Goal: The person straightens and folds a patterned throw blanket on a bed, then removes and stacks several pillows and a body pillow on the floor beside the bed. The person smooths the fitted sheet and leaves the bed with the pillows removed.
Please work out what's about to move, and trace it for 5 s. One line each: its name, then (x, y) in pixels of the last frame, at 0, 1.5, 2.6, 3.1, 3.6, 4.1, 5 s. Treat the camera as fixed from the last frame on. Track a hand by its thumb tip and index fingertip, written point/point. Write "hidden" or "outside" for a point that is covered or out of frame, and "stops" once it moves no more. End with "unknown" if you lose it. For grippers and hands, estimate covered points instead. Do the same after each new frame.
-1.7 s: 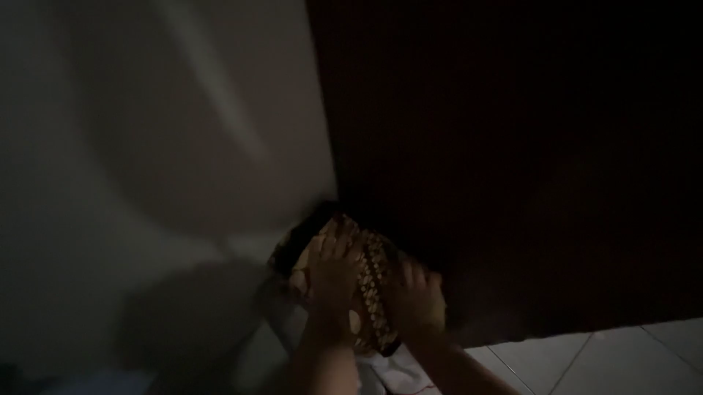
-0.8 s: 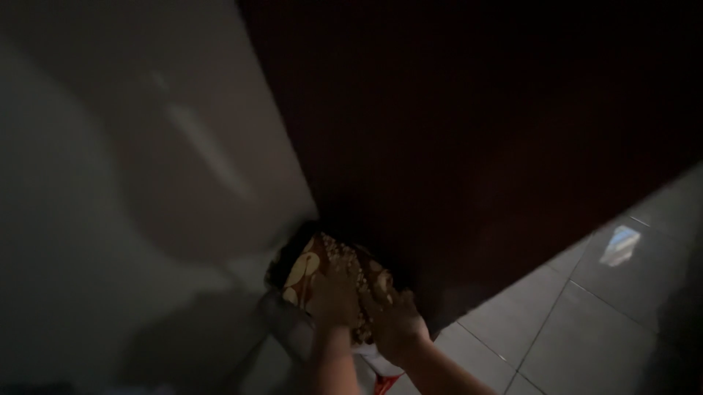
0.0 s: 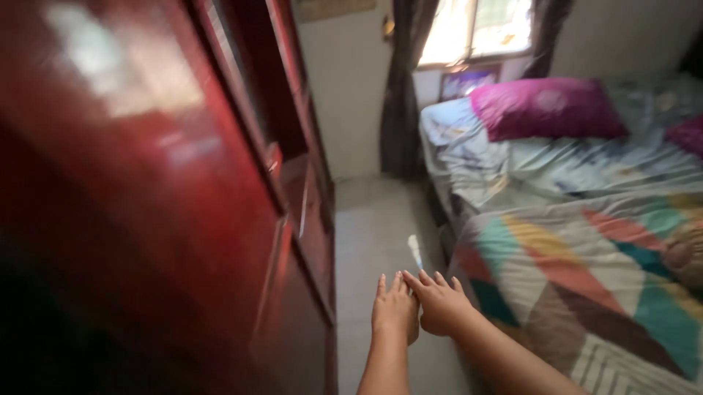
left hand: (409, 311)/(412, 280) (479, 109)/(478, 88) (544, 13)/(544, 1) (562, 0)/outside (572, 7)/outside (583, 14)/(586, 7) (622, 34)/(628, 30)
right hand: (428, 314)/(406, 272) (486, 108)/(493, 93) (555, 19)/(567, 10) (572, 3)/outside (594, 14)/(607, 9) (611, 21)/(625, 18) (647, 38)/(663, 37)

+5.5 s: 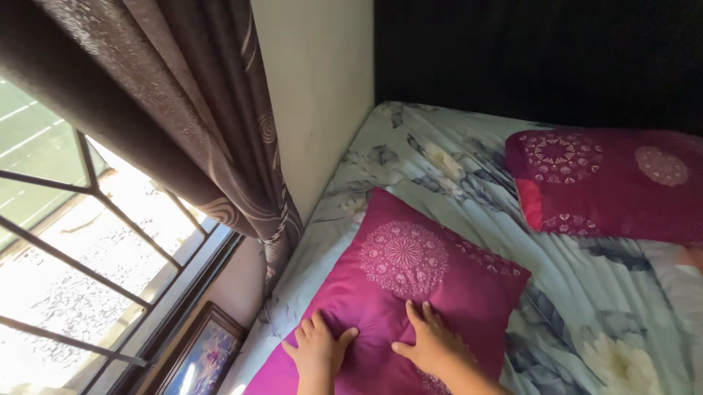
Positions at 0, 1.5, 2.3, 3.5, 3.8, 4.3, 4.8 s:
magenta pillow with mandala print: (384, 324) (427, 368) outside outside outside outside outside
left hand: (357, 332)/(313, 310) outside outside unknown
right hand: (395, 348)/(412, 300) outside outside outside outside unknown

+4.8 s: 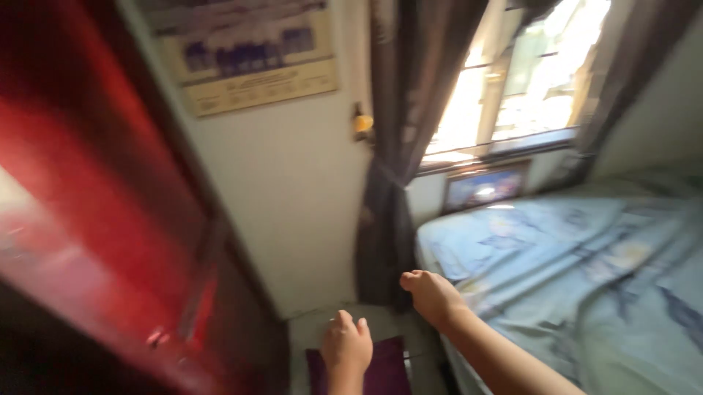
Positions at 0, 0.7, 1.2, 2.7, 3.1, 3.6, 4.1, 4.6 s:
left hand: (361, 319)/(348, 319) outside outside outside outside outside outside outside
right hand: (419, 291)/(408, 287) outside outside unknown

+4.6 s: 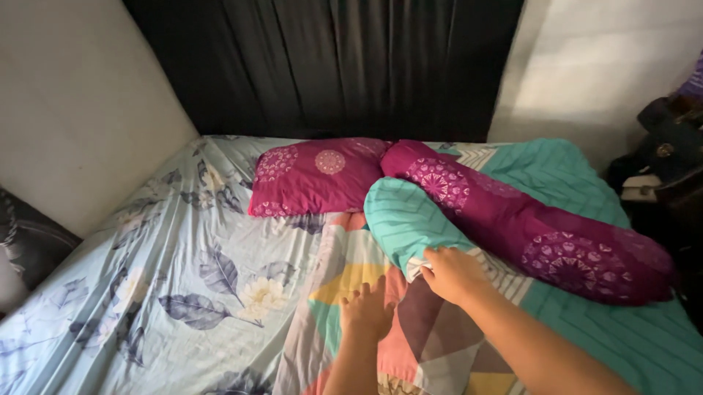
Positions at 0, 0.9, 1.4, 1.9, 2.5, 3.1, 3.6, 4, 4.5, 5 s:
teal multicolour patterned bolster: (428, 285) (428, 285) (417, 294) (424, 287) (416, 286) (351, 300) (278, 358) outside hidden hidden
left hand: (392, 305)/(379, 276) (418, 340)/(400, 310) (426, 359)/(413, 346) (426, 361)/(413, 347) (391, 333)/(380, 319) (311, 247)/(314, 249) (228, 265)/(231, 262) (159, 332)/(164, 323) outside unknown
right hand: (423, 268)/(430, 259) (434, 310)/(418, 288) (441, 325)/(441, 328) (448, 325)/(447, 327) (421, 310)/(420, 306) (358, 254)/(356, 250) (291, 282)/(290, 275) (236, 340)/(237, 327) outside outside

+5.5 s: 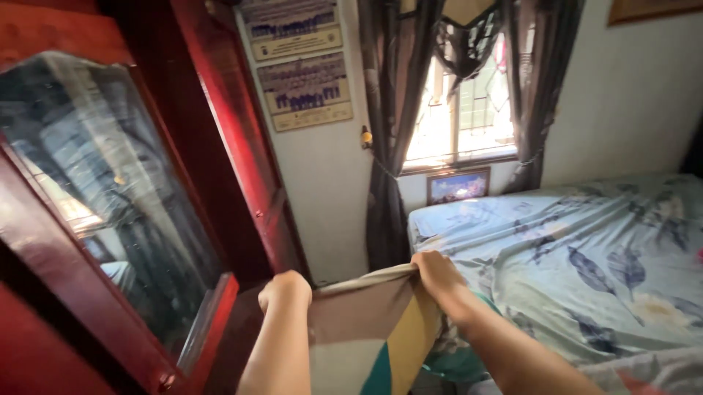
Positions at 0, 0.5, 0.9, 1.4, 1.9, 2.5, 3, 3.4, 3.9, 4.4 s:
teal multicolour patterned bolster: (368, 335) (332, 291) (332, 291) (332, 291) hidden hidden hidden hidden hidden hidden
left hand: (296, 287)/(293, 283) (313, 288)/(307, 284) (381, 277)/(376, 267) (472, 273)/(475, 260) (588, 332)/(590, 317) outside outside outside outside outside
right hand: (419, 268)/(417, 268) (351, 241)/(337, 241) (419, 258)/(417, 256) (474, 273)/(477, 273) (642, 355)/(647, 352) outside outside unknown

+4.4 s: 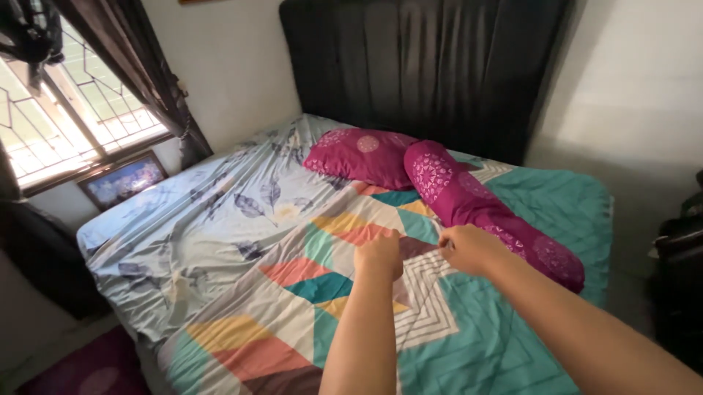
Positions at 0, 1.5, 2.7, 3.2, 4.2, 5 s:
long magenta bolster: (483, 214) (483, 214) (483, 214) (483, 214) (479, 245) (489, 235)
left hand: (393, 257)/(392, 240) (408, 262)/(401, 239) (503, 249)/(505, 211) (513, 264)/(514, 247) (522, 276)/(520, 280) (493, 229)/(492, 227)
right hand: (441, 251)/(443, 246) (464, 247)/(463, 243) (525, 263)/(527, 244) (529, 285)/(534, 258) (537, 280)/(545, 285) (516, 231)/(522, 233)

